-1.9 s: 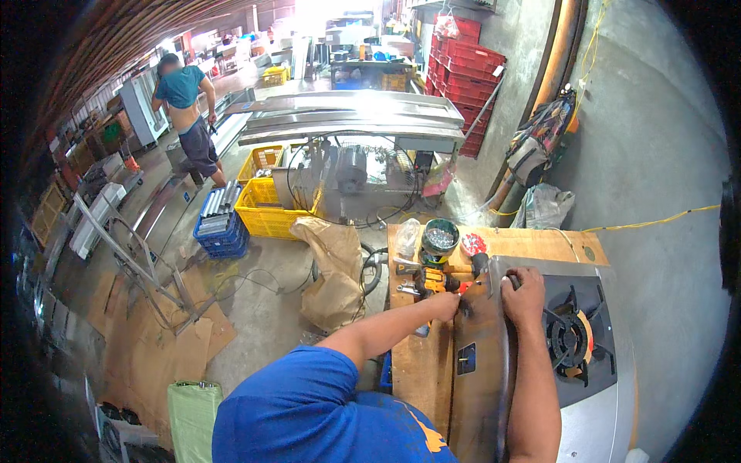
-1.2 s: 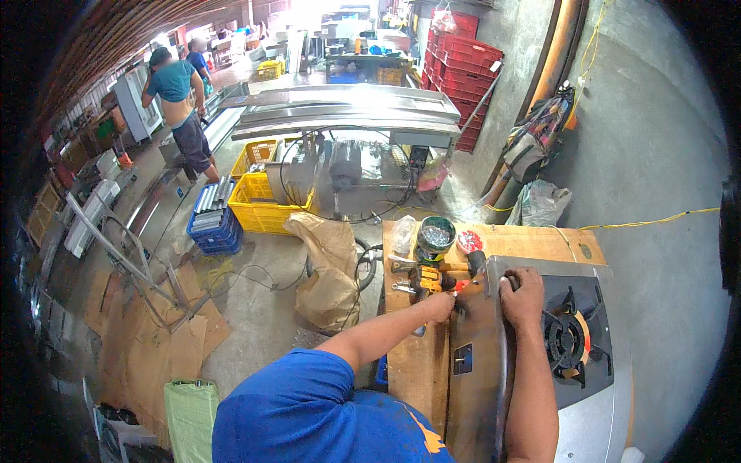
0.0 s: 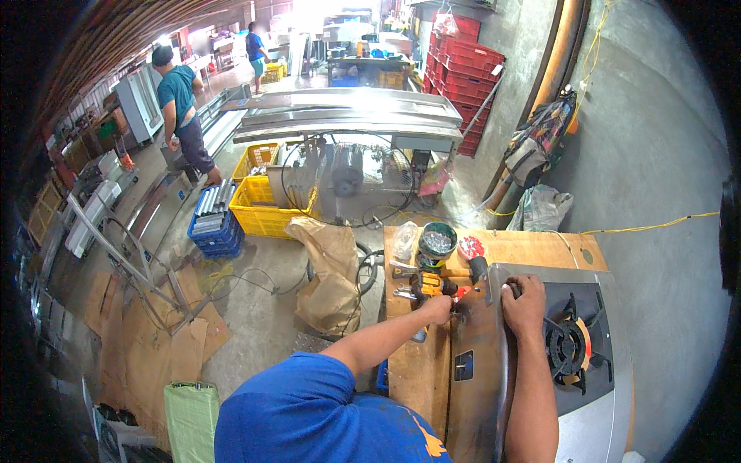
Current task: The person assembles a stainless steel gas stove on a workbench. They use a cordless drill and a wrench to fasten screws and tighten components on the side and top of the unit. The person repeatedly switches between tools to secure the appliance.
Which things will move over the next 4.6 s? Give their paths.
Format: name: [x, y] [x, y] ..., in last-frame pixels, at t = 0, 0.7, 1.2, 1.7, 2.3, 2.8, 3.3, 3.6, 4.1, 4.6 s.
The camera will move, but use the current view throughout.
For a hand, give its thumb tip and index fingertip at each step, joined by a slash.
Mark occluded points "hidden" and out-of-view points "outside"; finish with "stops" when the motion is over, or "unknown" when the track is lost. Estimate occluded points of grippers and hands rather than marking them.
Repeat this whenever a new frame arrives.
left hand: [444, 315]/[449, 307] [443, 313]/[444, 309] [448, 314]/[450, 309] [446, 312]/[454, 305] [442, 314]/[445, 310] [443, 313]/[446, 306] [442, 315]/[441, 311] [441, 314]/[446, 310] [440, 315]/[441, 310] [414, 284]/[411, 277]

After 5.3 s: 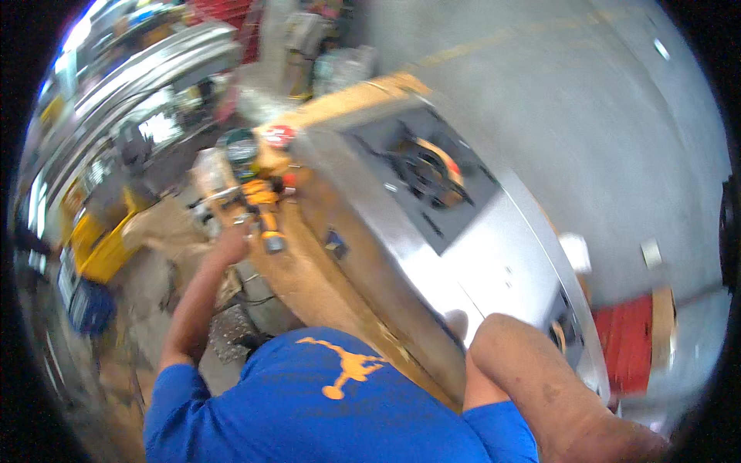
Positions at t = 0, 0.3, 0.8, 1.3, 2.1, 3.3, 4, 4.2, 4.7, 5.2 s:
small steel combination wrench: [242, 221] [239, 220] [276, 222] [300, 332] [547, 401] [564, 434] stops
small silver bolt: [507, 270] [507, 270] [507, 270] [486, 382] outside outside outside outside outside outside
small silver bolt: [508, 284] [508, 284] [500, 279] [477, 382] outside hidden hidden hidden hidden hidden
left hand: [244, 245]/[247, 228] [234, 239]/[234, 230] [285, 233]/[283, 216] [311, 331]/[303, 321] [539, 406]/[542, 393] [561, 448]/[563, 440] stops

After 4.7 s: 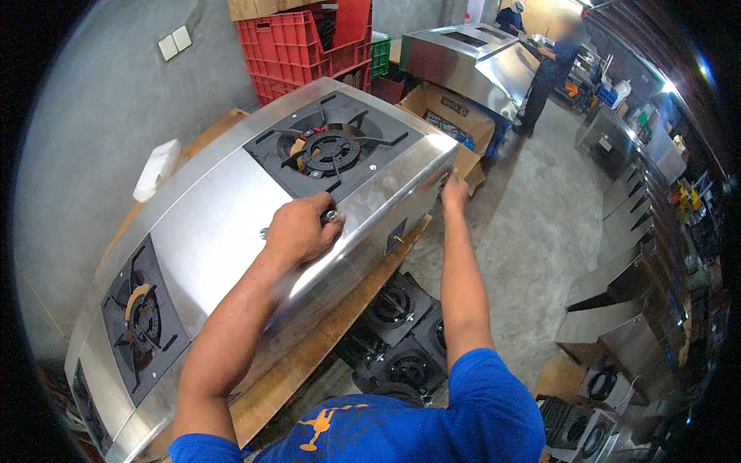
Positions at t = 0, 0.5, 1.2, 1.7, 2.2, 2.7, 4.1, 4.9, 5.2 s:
small steel combination wrench: [299, 225] [299, 225] [300, 225] [303, 226] [304, 226] [306, 226] [307, 226] [309, 225] [380, 300]
left hand: [340, 217]/[326, 213] [340, 218]/[326, 214] [341, 218]/[330, 212] [342, 218]/[331, 213] [339, 221]/[330, 214] [344, 219]/[333, 213] [344, 221]/[331, 214] [346, 221]/[334, 214] [392, 296]/[405, 255]
right hand: [451, 171]/[444, 175] [455, 178]/[447, 186] [436, 210]/[436, 209] [437, 207]/[437, 205] [438, 208]/[438, 207] [438, 211]/[441, 207] [447, 204]/[436, 210] [448, 203]/[440, 211] [379, 276]/[370, 245]

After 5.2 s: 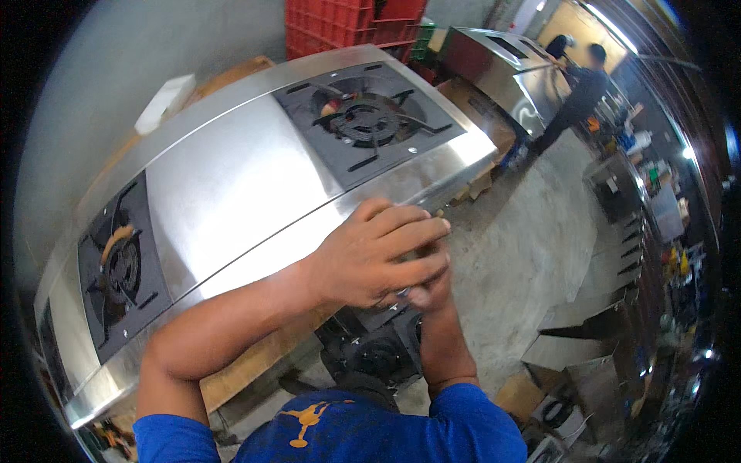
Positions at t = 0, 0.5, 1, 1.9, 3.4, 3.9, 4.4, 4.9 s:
small steel combination wrench: [403, 295] [476, 197] [476, 186] [442, 205] [453, 201] [466, 202] [466, 194] [469, 193]
left hand: [421, 295]/[442, 254] [455, 188]/[444, 165] [447, 190]/[440, 175] stops
right hand: [405, 269]/[400, 233] [470, 200]/[472, 194] [475, 188]/[476, 184] [456, 191]/[449, 189] [458, 190]/[458, 184] [463, 196]/[468, 185] stops

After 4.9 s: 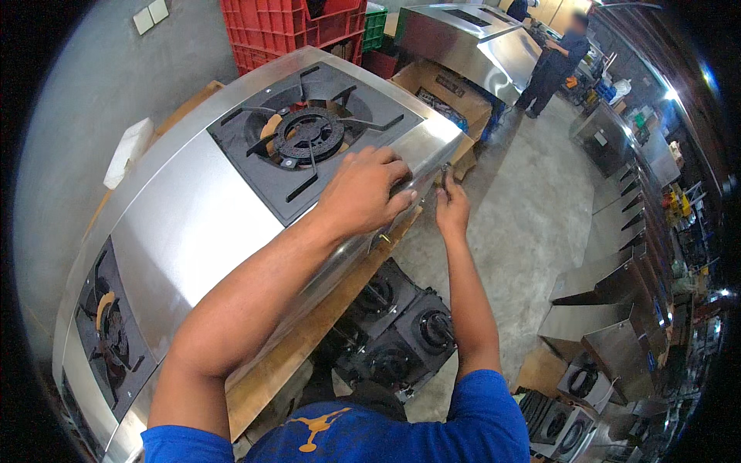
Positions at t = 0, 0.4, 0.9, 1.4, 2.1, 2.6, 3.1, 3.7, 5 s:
small steel combination wrench: [445, 183] [429, 190] [444, 184] [443, 194] [450, 184] [448, 186] [433, 188] [453, 187] [464, 158]
right hand: [441, 190]/[445, 171] [428, 188]/[427, 180] [444, 187]/[444, 168] [442, 187]/[445, 173] [442, 171]/[435, 176] [449, 175]/[441, 187] [438, 177]/[424, 181] [452, 181]/[450, 178] [463, 154]/[465, 147]

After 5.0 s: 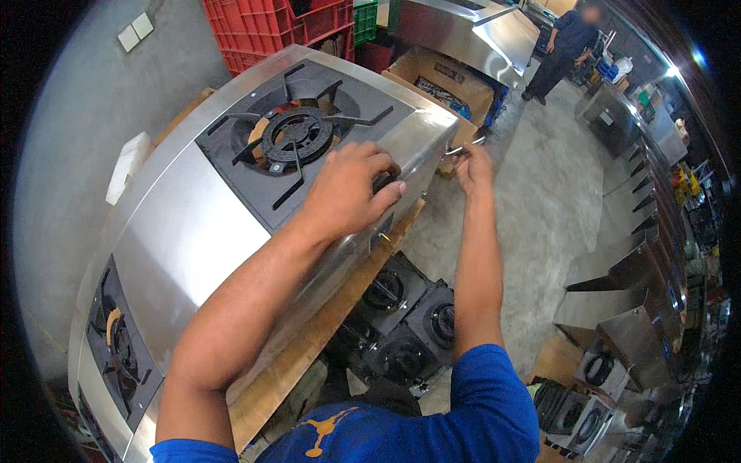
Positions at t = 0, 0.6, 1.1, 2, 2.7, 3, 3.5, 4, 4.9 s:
small steel combination wrench: [465, 146] [454, 161] [444, 177] [428, 179] [437, 175] [432, 177] [439, 180] [429, 176] [431, 184]
right hand: [464, 142]/[465, 135] [446, 157]/[448, 152] [444, 160]/[439, 160] [424, 179]/[423, 171] [438, 178]/[444, 150] [423, 183]/[428, 166] [435, 179]/[436, 158] [429, 179]/[430, 162] [427, 190]/[426, 167]

